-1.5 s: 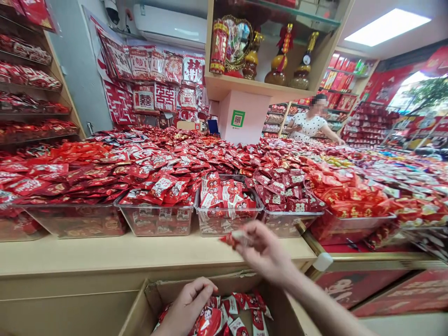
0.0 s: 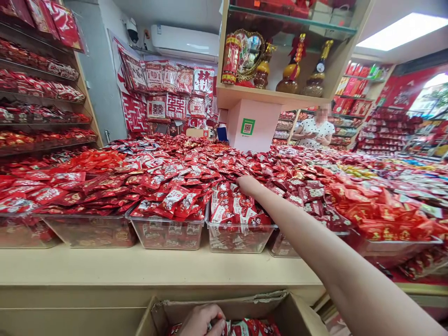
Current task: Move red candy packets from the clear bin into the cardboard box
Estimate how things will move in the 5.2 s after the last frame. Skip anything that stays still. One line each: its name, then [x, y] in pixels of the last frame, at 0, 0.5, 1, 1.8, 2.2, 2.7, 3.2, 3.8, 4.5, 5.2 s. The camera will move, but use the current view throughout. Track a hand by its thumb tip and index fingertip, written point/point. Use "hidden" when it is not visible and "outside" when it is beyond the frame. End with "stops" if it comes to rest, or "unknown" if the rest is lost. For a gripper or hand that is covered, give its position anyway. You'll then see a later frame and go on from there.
red and white candy packet: hidden hidden hidden [223, 329] [222, 316] [228, 310] [226, 309] [225, 311] [228, 310] [246, 225]
right hand: [242, 184]/[238, 185] [247, 176]/[245, 175] [240, 182]/[238, 182] [222, 335]/[226, 332] [228, 316]/[229, 322] [237, 295]/[233, 301] [232, 314]/[232, 302] [231, 324]/[230, 309] [234, 311]/[232, 310] [252, 236]/[249, 233]

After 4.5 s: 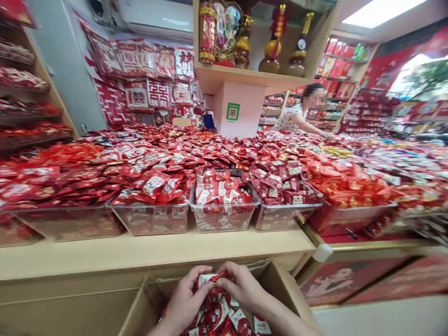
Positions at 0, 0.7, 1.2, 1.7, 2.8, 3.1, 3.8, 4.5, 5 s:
red and white candy packet: [212, 281] [222, 204] [235, 172] hidden hidden hidden hidden hidden hidden
left hand: [210, 282]/[212, 270] [196, 269]/[200, 261] [194, 271]/[199, 266] [196, 272]/[201, 270] unknown
right hand: [217, 281]/[216, 281] [227, 213]/[226, 211] [235, 173]/[235, 172] [237, 176]/[237, 174] unknown

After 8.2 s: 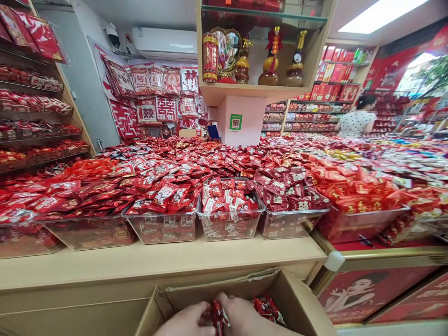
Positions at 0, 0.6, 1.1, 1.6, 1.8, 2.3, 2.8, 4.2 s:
red and white candy packet: [219, 315] [218, 282] [218, 285] [215, 281] [219, 283] [223, 284] [235, 176] hidden
right hand: outside/[216, 306] [227, 292]/[227, 269] [223, 294]/[225, 284] [230, 287]/[227, 275] [226, 283]/[226, 284] [219, 299]/[225, 287] [237, 186]/[236, 179] [233, 183]/[234, 178]

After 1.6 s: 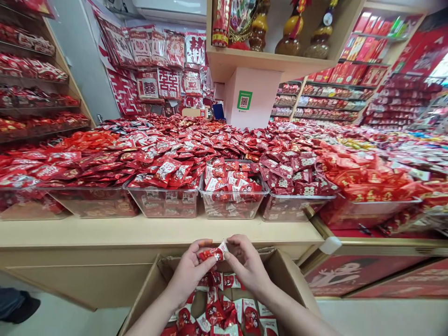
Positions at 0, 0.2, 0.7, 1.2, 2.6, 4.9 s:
red and white candy packet: [213, 253] [216, 255] [220, 256] [240, 154] hidden hidden
left hand: [217, 258]/[214, 244] [218, 259]/[215, 243] [217, 260]/[217, 256] [213, 258]/[214, 253] [215, 275]/[222, 275] unknown
right hand: [227, 259]/[225, 249] [223, 255]/[224, 256] [216, 268]/[222, 258] [240, 164]/[240, 157] [236, 163]/[237, 159] [249, 163]/[257, 165]

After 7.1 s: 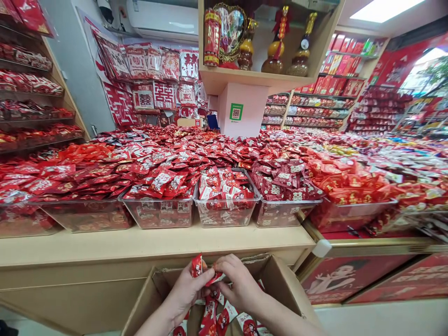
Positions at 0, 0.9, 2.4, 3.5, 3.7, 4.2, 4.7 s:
red and white candy packet: [216, 278] [219, 267] [214, 167] hidden hidden hidden hidden
red and white candy packet: [197, 267] [193, 265] [197, 268] [216, 266] [214, 265] [231, 188] [229, 179]
left hand: [213, 270]/[209, 271] [210, 268]/[204, 265] [207, 268]/[206, 266] [216, 274]/[214, 258] [215, 273]/[213, 258] [203, 259]/[206, 257] [210, 276]/[212, 271]
right hand: [222, 284]/[211, 275] [214, 273]/[219, 268] [217, 171]/[213, 170] [222, 270]/[225, 266] [221, 269]/[222, 265] [238, 195]/[236, 192] [233, 185]/[232, 180]

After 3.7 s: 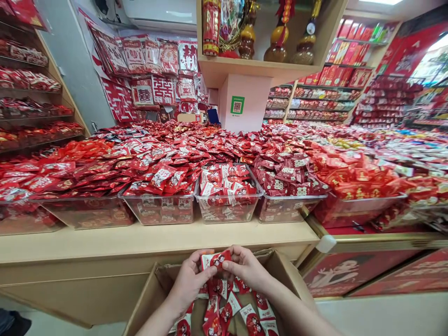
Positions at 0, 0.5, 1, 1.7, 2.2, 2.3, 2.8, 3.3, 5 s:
red and white candy packet: [216, 260] [232, 183] [231, 174] hidden hidden hidden hidden hidden hidden
left hand: [217, 268]/[215, 253] [205, 254]/[208, 252] [212, 271]/[214, 266] [213, 286]/[219, 281] [214, 289]/[221, 286] [214, 290]/[222, 288] stops
right hand: [224, 265]/[224, 261] [240, 190]/[238, 187] [234, 180]/[234, 175] [206, 195]/[202, 191] [231, 187]/[233, 185] [239, 190]/[241, 188] [244, 192]/[237, 191] [237, 193]/[238, 188] [237, 181]/[234, 181]

